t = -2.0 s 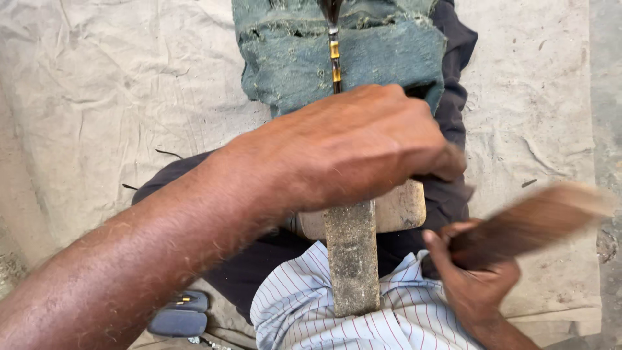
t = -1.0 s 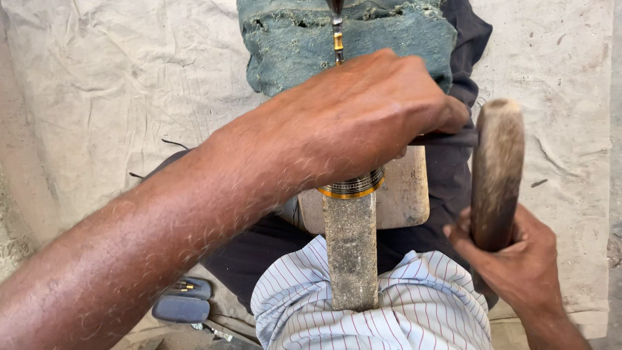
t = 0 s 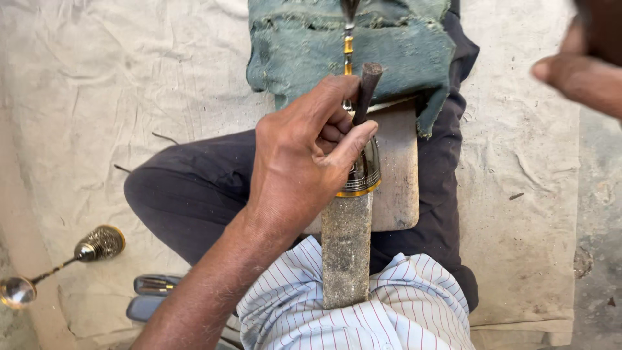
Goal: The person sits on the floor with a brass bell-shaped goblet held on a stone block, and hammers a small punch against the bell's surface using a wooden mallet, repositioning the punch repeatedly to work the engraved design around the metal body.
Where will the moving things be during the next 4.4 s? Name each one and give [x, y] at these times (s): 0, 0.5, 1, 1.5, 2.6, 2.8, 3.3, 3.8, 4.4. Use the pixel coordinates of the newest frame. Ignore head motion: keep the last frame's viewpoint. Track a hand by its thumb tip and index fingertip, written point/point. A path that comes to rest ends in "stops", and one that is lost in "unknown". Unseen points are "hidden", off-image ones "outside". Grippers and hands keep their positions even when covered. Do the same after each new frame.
dark wooden mallet stick: [603, 24] [593, 55] [584, 82] [577, 106] [539, 221] [574, 210] [543, 72] outside outside
small steel punch: [366, 94] [332, 120] [364, 94] [401, 103] [386, 109] [376, 91] [382, 108] [301, 111] [287, 137]
left hand: [373, 130]/[362, 90] [356, 136]/[334, 112] [369, 135]/[361, 85] [388, 134]/[400, 84] [379, 141]/[399, 92] [368, 134]/[377, 82] [366, 142]/[380, 93] [329, 131]/[304, 107] [321, 138]/[302, 144]
right hand: [522, 70]/[555, 15] [546, 59]/[577, 26] unknown

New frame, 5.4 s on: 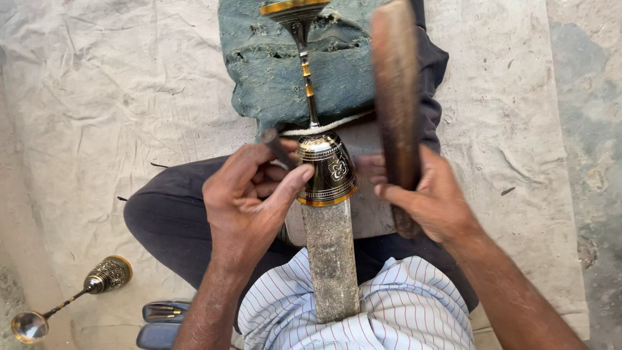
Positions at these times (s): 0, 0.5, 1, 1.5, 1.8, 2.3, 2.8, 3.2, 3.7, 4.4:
dark wooden mallet stick: [398, 117] [539, 148] [512, 107] [519, 171] [451, 187] [550, 92] [400, 51] [404, 31] [553, 27] [531, 185]
small steel punch: [281, 153] [351, 105] [376, 112] [396, 135] [392, 156] [335, 101] [296, 123] [287, 137] [324, 119] [380, 145]
engraved black and brass goblet: [316, 131] [311, 87] stops
left hand: [311, 170]/[297, 148] [358, 138]/[352, 99] [369, 142]/[374, 102] [370, 155]/[400, 118] [367, 157]/[389, 136] [340, 139]/[335, 92] [322, 139]/[299, 117] [315, 144]/[293, 140] [338, 148]/[317, 111] [358, 166]/[377, 131]
right hand: [384, 192]/[382, 155] [473, 187]/[488, 153] [492, 172]/[495, 145] [451, 215]/[463, 198] [440, 226]/[452, 206] [499, 156]/[511, 144] [510, 61]/[493, 46] [530, 31]/[520, 38] [510, 51]/[508, 55] [478, 188]/[495, 173]

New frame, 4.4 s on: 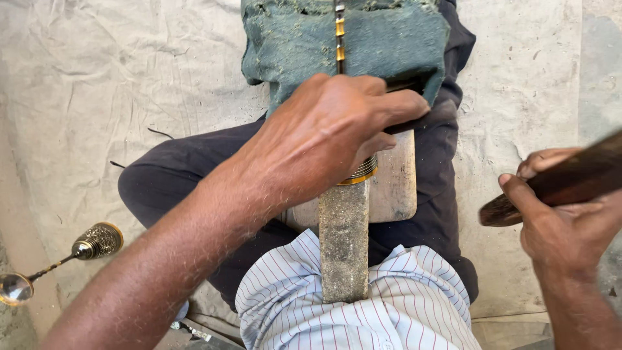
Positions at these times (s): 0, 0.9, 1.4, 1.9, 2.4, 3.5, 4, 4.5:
dark wooden mallet stick: [569, 180] [557, 169] [482, 17] [610, 18] [609, 136] [543, 207] [524, 225] [566, 199]
small steel punch: [420, 120] [327, 111] [305, 124] [346, 103] [396, 112] [429, 159] [435, 173] [357, 120]
left hand: [391, 142]/[419, 104] [351, 134]/[337, 96] [339, 131]/[316, 128] [365, 133]/[345, 95] [384, 144]/[392, 102] [400, 150]/[442, 138] [408, 154]/[421, 155] [370, 148]/[360, 114]
right hand: [507, 179]/[529, 164] [480, 188]/[497, 181] [587, 80]/[566, 41] [562, 76]/[570, 61] [554, 144]/[566, 139] [461, 230]/[481, 220] [445, 236]/[462, 229] [502, 206]/[536, 176]

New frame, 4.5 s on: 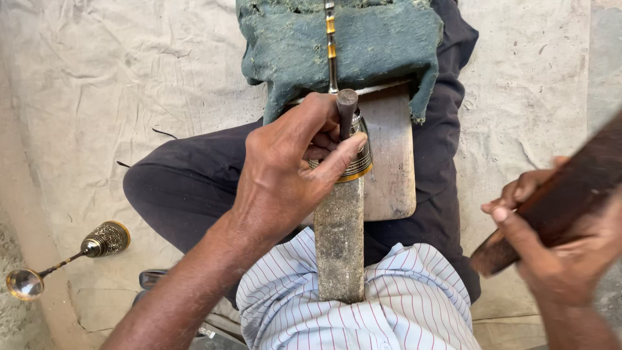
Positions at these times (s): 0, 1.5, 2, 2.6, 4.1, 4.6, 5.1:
dark wooden mallet stick: [562, 194] [489, 197] [424, 259] hidden hidden hidden hidden
small steel punch: [346, 117] [423, 152] [256, 195] [231, 198] [288, 197] [293, 208] [309, 199]
engraved black and brass goblet: [333, 87] [333, 87] [333, 87] [330, 101] [334, 93] stops
left hand: [360, 144]/[349, 111] [390, 159]/[410, 139] [274, 206]/[264, 186] [234, 217]/[223, 200] [309, 205]/[303, 187] [307, 232]/[304, 205] [323, 227]/[322, 195]
right hand: [498, 203]/[532, 172] [447, 233]/[469, 216] [382, 199]/[403, 152] [328, 171]/[355, 108] [492, 229]/[510, 227] unknown

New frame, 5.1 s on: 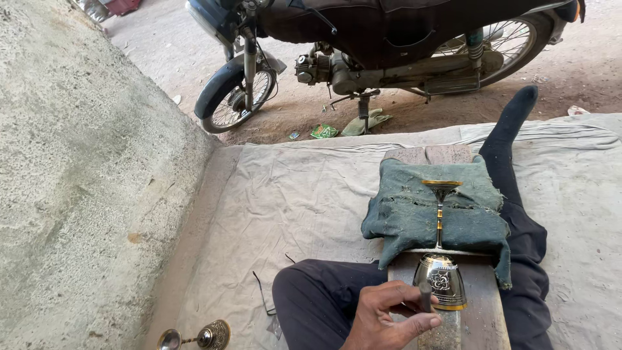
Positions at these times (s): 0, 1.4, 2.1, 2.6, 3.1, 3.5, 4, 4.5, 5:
dark wooden mallet stick: hidden outside [599, 340] outside outside outside [597, 314] [466, 229] [464, 237]
small steel punch: [426, 299] [485, 294] [454, 273] [411, 271] [429, 290] [423, 281] [413, 259] [407, 265] [424, 265]
left hand: [435, 319]/[433, 301] [465, 286]/[491, 287] [446, 286]/[457, 266] [425, 290]/[422, 269] [439, 307]/[435, 289] [434, 299]/[430, 280] [427, 274]/[419, 254] [427, 276]/[412, 262] [438, 276]/[424, 261]

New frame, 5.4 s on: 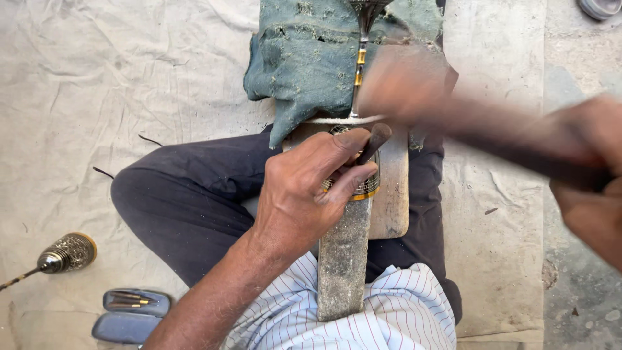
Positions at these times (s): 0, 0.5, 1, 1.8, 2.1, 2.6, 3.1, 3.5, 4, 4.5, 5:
dark wooden mallet stick: [486, 131] [497, 177] [500, 203] [566, 183] [496, 153] [468, 118] [456, 85] [527, 74] [550, 143] [544, 251] [485, 241]
small steel punch: [370, 147] [406, 162] [429, 168] [419, 161] [394, 151] [330, 157] [353, 148] [379, 144] [419, 151] [435, 160] [428, 194]
left hand: [374, 173]/[366, 137] [386, 185]/[406, 148] [396, 182]/[437, 153] [388, 182]/[418, 148] [383, 172]/[391, 133] [358, 166]/[336, 146] [371, 164]/[354, 141] [387, 168]/[378, 132] [400, 178]/[415, 141] [405, 187]/[440, 149] [391, 196]/[441, 178]
right hand: [534, 157]/[547, 128] [520, 217]/[532, 203] [466, 237]/[483, 229] [509, 210]/[511, 186] [530, 198]/[535, 168] [559, 144]/[559, 114] [516, 122]/[511, 83] [555, 152]/[550, 130] [526, 203]/[537, 177] [478, 244]/[503, 231] [438, 267]/[457, 257]

